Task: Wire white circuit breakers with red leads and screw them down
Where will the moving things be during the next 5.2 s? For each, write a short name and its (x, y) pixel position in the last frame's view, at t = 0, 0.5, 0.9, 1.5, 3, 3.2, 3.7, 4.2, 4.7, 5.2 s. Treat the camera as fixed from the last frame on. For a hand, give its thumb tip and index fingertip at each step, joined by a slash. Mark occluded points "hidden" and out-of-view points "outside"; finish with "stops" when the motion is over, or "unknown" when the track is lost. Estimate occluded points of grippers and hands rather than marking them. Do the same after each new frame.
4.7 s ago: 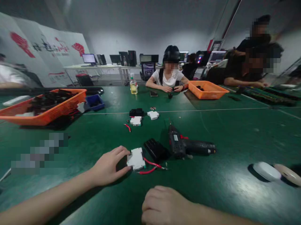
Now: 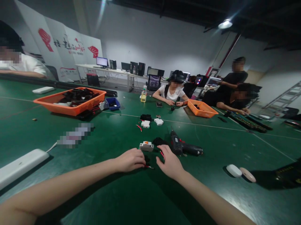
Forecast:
white circuit breaker with orange switch: (146, 146) (146, 146) (147, 149) (146, 152) (149, 150) (149, 150) (149, 151) (147, 154) (147, 163) (147, 161)
short red lead wire: (146, 166) (132, 151) (134, 146) (133, 146) (133, 149) (133, 150) (134, 151) (133, 155) (133, 157) (136, 159)
left hand: (144, 167)/(146, 167) (134, 148)/(133, 151) (134, 146)/(135, 141) (132, 146)/(132, 144) (136, 150)/(137, 149) (136, 151)/(137, 151) (134, 153)/(137, 152) (134, 154)/(137, 155) (134, 157)/(138, 157) (133, 158)/(137, 158)
right hand: (159, 157)/(157, 147) (148, 154)/(151, 140) (148, 151)/(149, 150) (148, 155)/(148, 155) (152, 153)/(150, 150) (152, 153)/(150, 150) (151, 154)/(149, 151) (152, 155)/(149, 153) (151, 164)/(146, 158) (147, 163)/(145, 159)

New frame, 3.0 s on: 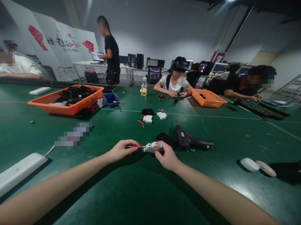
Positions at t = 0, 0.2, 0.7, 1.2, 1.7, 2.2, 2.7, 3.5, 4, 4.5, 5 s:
white circuit breaker with orange switch: (153, 148) (153, 148) (152, 148) (151, 152) (152, 162) (152, 159) (151, 160) stops
short red lead wire: (135, 148) (136, 149) (136, 150) (136, 154) (135, 156) (139, 158) (138, 159) (133, 160) stops
left hand: (138, 148)/(140, 147) (138, 149)/(140, 149) (137, 152)/(140, 151) (137, 153)/(140, 153) (136, 156)/(141, 156) (136, 157)/(141, 157) (137, 160)/(141, 156) (109, 132)/(103, 139) (100, 128)/(96, 134) (95, 127)/(92, 131) (124, 138)/(128, 142)
right hand: (156, 151)/(154, 148) (156, 151)/(154, 148) (156, 152)/(153, 149) (156, 153)/(153, 150) (155, 163)/(150, 157) (152, 162)/(149, 158) (150, 163)/(151, 162) (151, 165)/(149, 155) (151, 166)/(148, 156) (151, 167)/(149, 156) (151, 169)/(151, 154)

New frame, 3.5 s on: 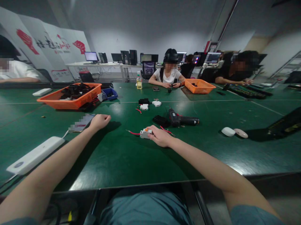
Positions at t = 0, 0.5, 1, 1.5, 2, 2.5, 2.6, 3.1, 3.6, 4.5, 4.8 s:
left hand: (112, 117)/(108, 123) (104, 115)/(101, 120) (99, 114)/(97, 118) (125, 118)/(128, 122) (138, 135)/(140, 130) (140, 135)/(139, 131) (140, 135)/(139, 131) (139, 135)/(141, 133) (141, 137)/(142, 136) stops
right hand: (148, 135)/(146, 129) (148, 135)/(146, 130) (148, 135)/(146, 130) (148, 137)/(147, 127) (156, 129)/(155, 123) (182, 115)/(181, 114) (180, 116)/(179, 115) (179, 115)/(180, 116) (178, 121)/(180, 118) (178, 123)/(179, 118) (176, 124)/(180, 119)

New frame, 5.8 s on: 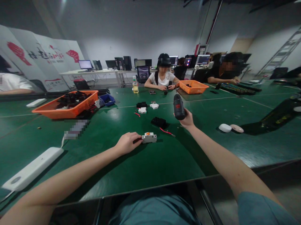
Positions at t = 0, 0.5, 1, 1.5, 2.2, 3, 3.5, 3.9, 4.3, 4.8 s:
white circuit breaker with orange switch: (149, 137) (145, 133) stops
short red lead wire: (139, 139) (136, 135) (135, 135) (135, 135) hidden hidden (135, 135) stops
black and red cordless drill: (174, 115) (172, 110) (166, 132) (161, 134) (158, 136) (158, 134) (160, 128) (180, 110) (178, 119) (180, 120)
left hand: (141, 140)/(142, 139) (138, 136)/(138, 135) (137, 135)/(137, 135) (137, 136)/(137, 135) (136, 136)/(137, 136) (137, 136)/(136, 136) (137, 136)/(137, 135) stops

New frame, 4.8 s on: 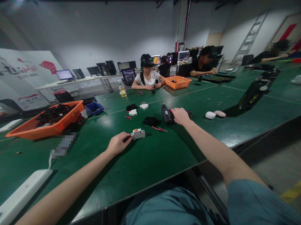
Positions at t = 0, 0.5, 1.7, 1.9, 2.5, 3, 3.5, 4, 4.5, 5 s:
short red lead wire: (159, 129) (159, 129) (157, 129) (158, 129) (157, 132) (157, 134) (156, 135) (154, 130) stops
right hand: (175, 117)/(172, 112) (175, 117)/(171, 112) (160, 129)/(160, 129) (160, 131)/(159, 131) (163, 136)/(164, 134) (163, 134)/(163, 132) (163, 134)/(160, 132) (159, 128)/(158, 129) (158, 127)/(157, 128) (159, 130)/(158, 130)

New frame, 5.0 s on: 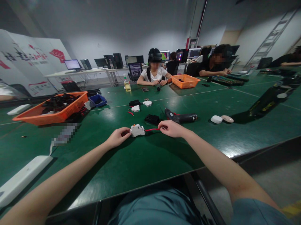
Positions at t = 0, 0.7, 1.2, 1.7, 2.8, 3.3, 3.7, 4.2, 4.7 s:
right hand: (161, 130)/(159, 130) (159, 136)/(158, 135) (159, 135)/(158, 135) (158, 135)/(157, 135) (156, 135)/(160, 139) (155, 135)/(158, 135) (155, 135)/(157, 136) (154, 134)/(156, 136) (155, 133)/(155, 132)

